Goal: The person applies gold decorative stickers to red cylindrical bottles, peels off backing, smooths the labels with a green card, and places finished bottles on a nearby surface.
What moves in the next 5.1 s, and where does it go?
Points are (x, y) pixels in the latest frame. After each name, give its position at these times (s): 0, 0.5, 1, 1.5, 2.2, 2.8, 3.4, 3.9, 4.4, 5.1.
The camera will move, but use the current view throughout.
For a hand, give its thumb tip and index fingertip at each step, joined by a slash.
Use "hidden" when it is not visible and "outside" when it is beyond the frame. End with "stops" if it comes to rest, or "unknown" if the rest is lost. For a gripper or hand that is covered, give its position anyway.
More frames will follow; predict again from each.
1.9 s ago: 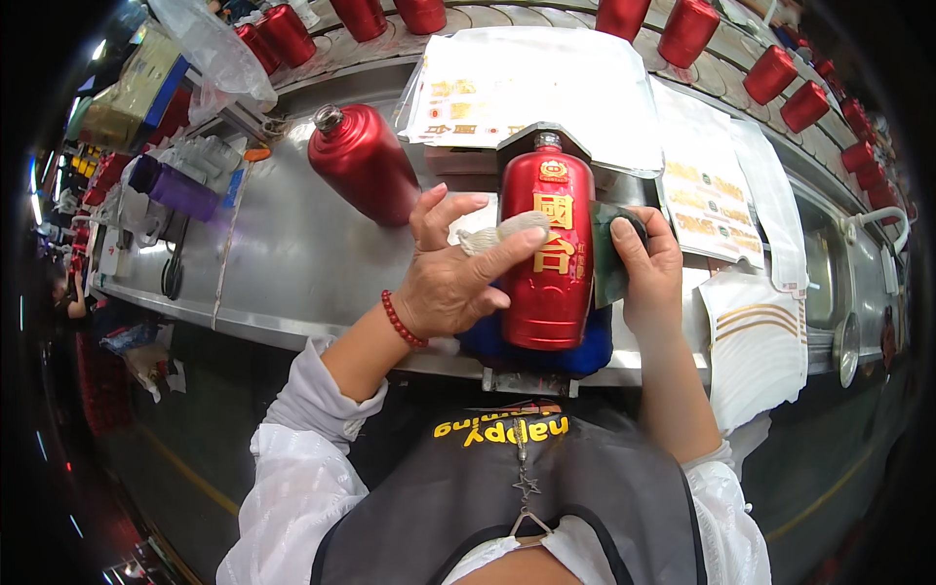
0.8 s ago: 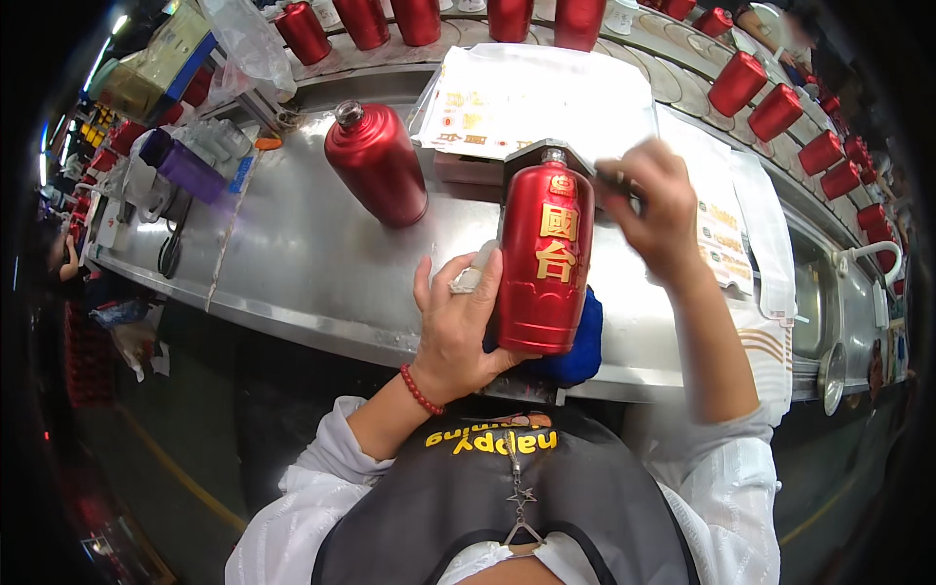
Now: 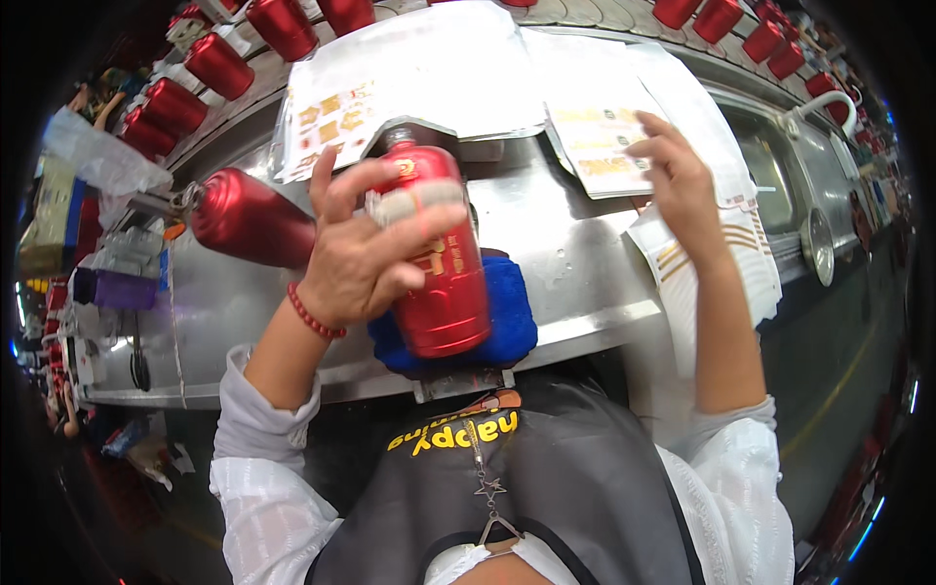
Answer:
red bottle with gold characters: (431, 246) (427, 240) (435, 249) (434, 245) (408, 255) (408, 255) (408, 255) (408, 255) (416, 253) (416, 254)
gold dragon sticker with green emblem: (597, 116) (615, 120) (631, 89) (536, 167) (441, 301) (460, 289) stops
left hand: (435, 286)/(454, 211) (433, 319)/(455, 251) (446, 285)/(471, 221) (420, 227)/(453, 171) (398, 328)/(405, 325) (402, 300)/(404, 318) (405, 299)/(397, 318) (407, 301)/(398, 318) (429, 290)/(382, 230) (420, 281)/(381, 227)
right hand: (648, 152)/(633, 140) (651, 123)/(668, 121) (647, 48)/(662, 51) (599, 83)/(652, 83) (538, 265)/(581, 258) (533, 267)/(550, 276) (524, 266)/(543, 274) (532, 252)/(538, 244) (475, 287)/(489, 206) (468, 285)/(483, 204)

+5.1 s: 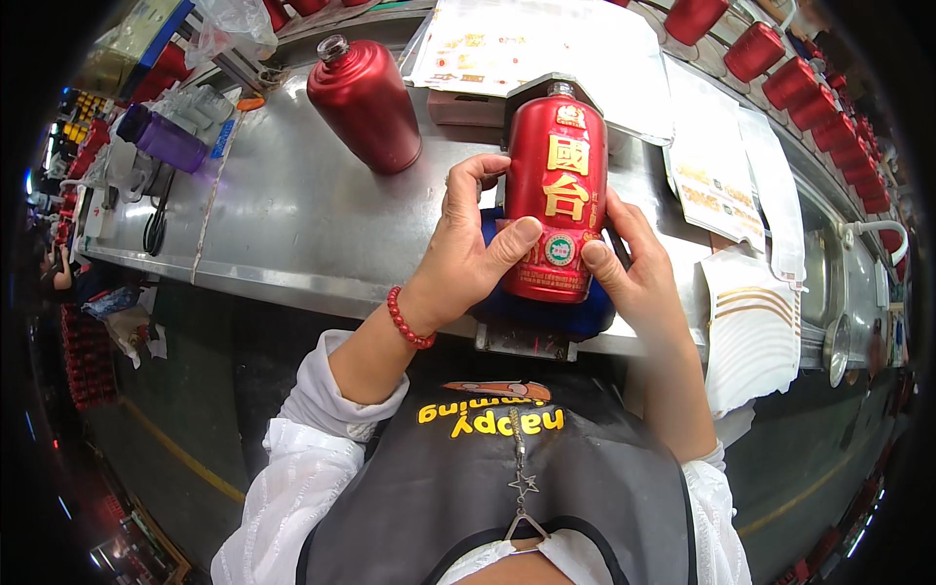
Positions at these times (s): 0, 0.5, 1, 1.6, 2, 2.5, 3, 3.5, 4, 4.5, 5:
red bottle with gold characters: (556, 196) (556, 196) (556, 196) (556, 195) (557, 192) (554, 194) (547, 179) (552, 191) (561, 197) stops
green smoothing card: hidden hidden hidden hidden (593, 289) (579, 299) (611, 286) (608, 282) (608, 262) (576, 248) (607, 261)
gold dragon sticker with green emblem: (559, 250) (558, 248) (558, 248) (554, 248) (553, 250) (558, 246) (561, 233) (569, 250) (536, 243) (530, 240) (539, 244)
left hand: (537, 227)/(503, 165) (525, 236)/(501, 162) (534, 270)/(501, 164) unknown
right hand: (580, 248)/(602, 183) (581, 253)/(599, 182) (576, 274)/(597, 187) (576, 277)/(598, 191) (598, 267)/(603, 248) (584, 296)/(585, 271) (618, 256)/(617, 251) (614, 252)/(614, 251) (605, 293)/(582, 236) (583, 229)/(595, 205) (614, 236)/(618, 222)

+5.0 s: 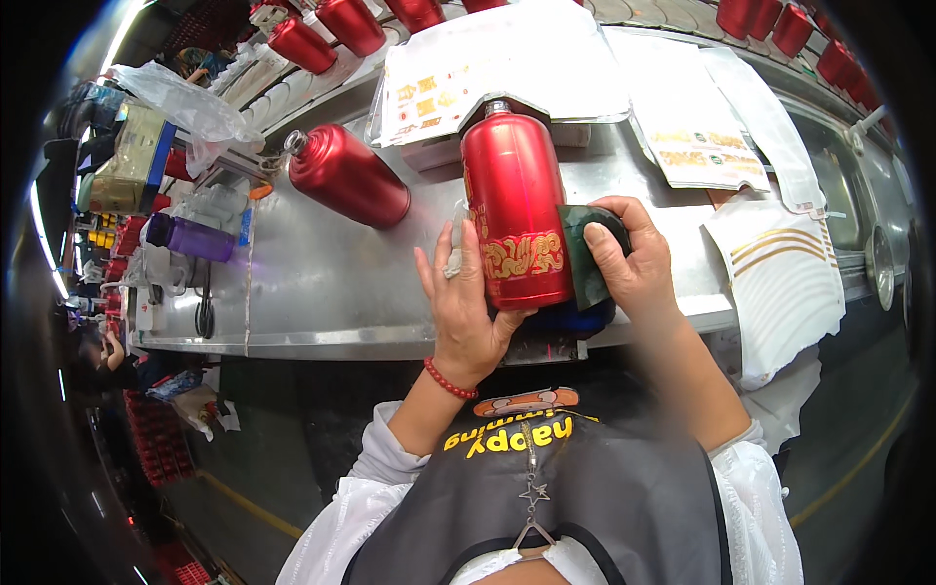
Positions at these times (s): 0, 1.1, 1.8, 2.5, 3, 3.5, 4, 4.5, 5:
green smoothing card: (589, 252) (555, 294) (603, 246) (601, 250) (593, 252) (523, 256) (587, 228) (599, 255) (600, 257)
gold dragon sticker with green emblem: (519, 254) (538, 248) (536, 248) (547, 247) (540, 246) (540, 246) (541, 245) (549, 253) (541, 252)
left hand: (542, 309)/(464, 222) (544, 301)/(465, 206) (512, 256)/(465, 199) (508, 238)/(473, 190) (515, 254)/(476, 192) (480, 262)/(461, 199) (557, 292)/(498, 215) (538, 313)/(538, 251) (512, 291)/(532, 264)
right hand: (586, 226)/(591, 210) (562, 313)/(546, 284) (603, 216)/(599, 205) (606, 225)/(601, 203) (596, 226)/(591, 207) (517, 223)/(505, 191) (578, 206)/(579, 187) (600, 232)/(594, 217) (601, 233)/(595, 220)

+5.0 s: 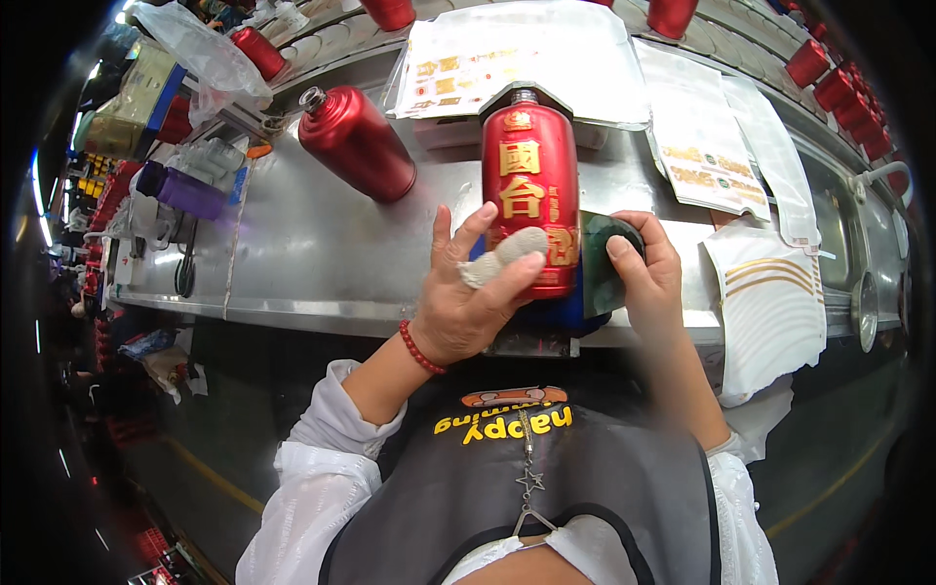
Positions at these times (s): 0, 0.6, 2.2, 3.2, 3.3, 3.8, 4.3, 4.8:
green smoothing card: (605, 262) (606, 263) (587, 202) hidden hidden hidden hidden hidden
gold dragon sticker with green emblem: (553, 249) (535, 257) (518, 236) (538, 239) (536, 241) (555, 250) (539, 242) (539, 240)
thin gold strip sticker: hidden hidden (765, 283) (764, 299) (759, 300) (654, 307) (566, 295) (557, 293)
left hand: (516, 282)/(544, 259) (533, 244)/(566, 188) (543, 290)/(508, 193) (540, 290)/(486, 191) (539, 291)/(477, 195) (568, 337)/(551, 233) (530, 301)/(520, 287) (518, 300)/(505, 290)
right hand: (611, 240)/(606, 226) (612, 240)/(609, 227) (778, 304)/(770, 281) (764, 306)/(768, 304) (765, 307)/(768, 306) (670, 309)/(673, 308) (591, 298)/(596, 292) (586, 286)/(599, 282)

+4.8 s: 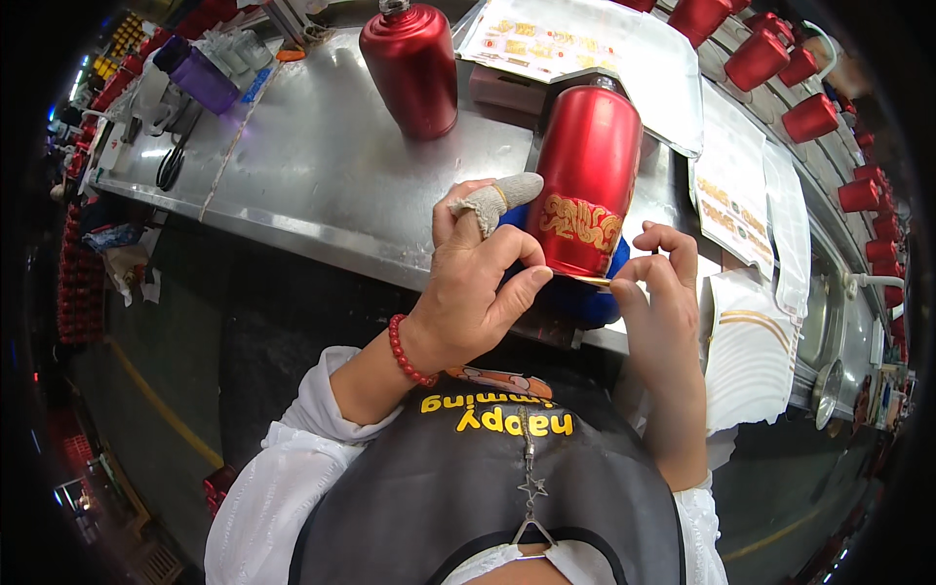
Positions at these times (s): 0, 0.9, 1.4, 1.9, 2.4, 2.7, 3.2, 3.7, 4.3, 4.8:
thin gold strip sticker: (586, 279) (579, 271) (578, 273) (578, 274) (581, 274) (581, 273) (584, 276) (579, 274) (592, 278) (611, 284)
left hand: (545, 274)/(533, 261) (541, 264)/(527, 258) (542, 265)/(528, 257) (539, 261)/(528, 257) (551, 254)/(522, 223) (554, 254)/(523, 223) (558, 262)/(519, 210) (542, 242)/(521, 208) (531, 294)/(545, 290) (555, 304)/(575, 304)

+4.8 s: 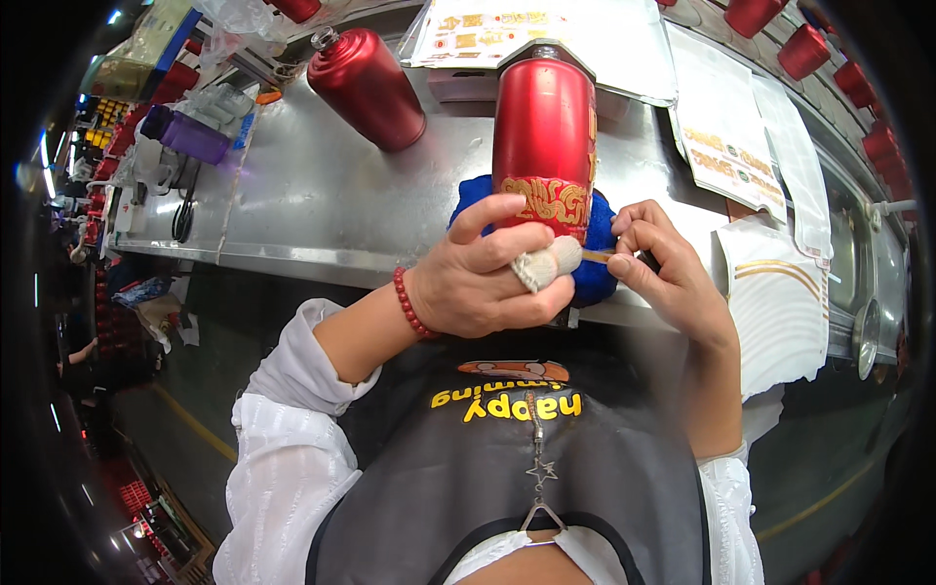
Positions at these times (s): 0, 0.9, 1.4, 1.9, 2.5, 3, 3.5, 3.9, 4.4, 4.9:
gold dragon sticker with green emblem: (547, 200) (541, 199) (551, 201) (529, 199) (526, 200) (533, 201) (525, 199) (511, 196) (500, 196) (486, 197)
thin gold strip sticker: (594, 256) (595, 257) (591, 254) (572, 253) (567, 253) (570, 253) (572, 251) (562, 250) stops
left hand: (539, 286)/(557, 283) (529, 270)/(548, 283) (524, 271)/(544, 284) (518, 271)/(530, 282) (506, 275)/(522, 283) (511, 275)/(531, 282) (514, 274)/(537, 281) (510, 279)/(524, 284) stops
right hand: (608, 266)/(626, 264) (620, 269)/(639, 271) (613, 264)/(636, 266) (603, 259)/(627, 262) (600, 259)/(624, 260) (599, 258)/(619, 257) (595, 253)/(617, 251) (589, 256)/(610, 250) (587, 257)/(596, 250) (588, 264)/(599, 258)

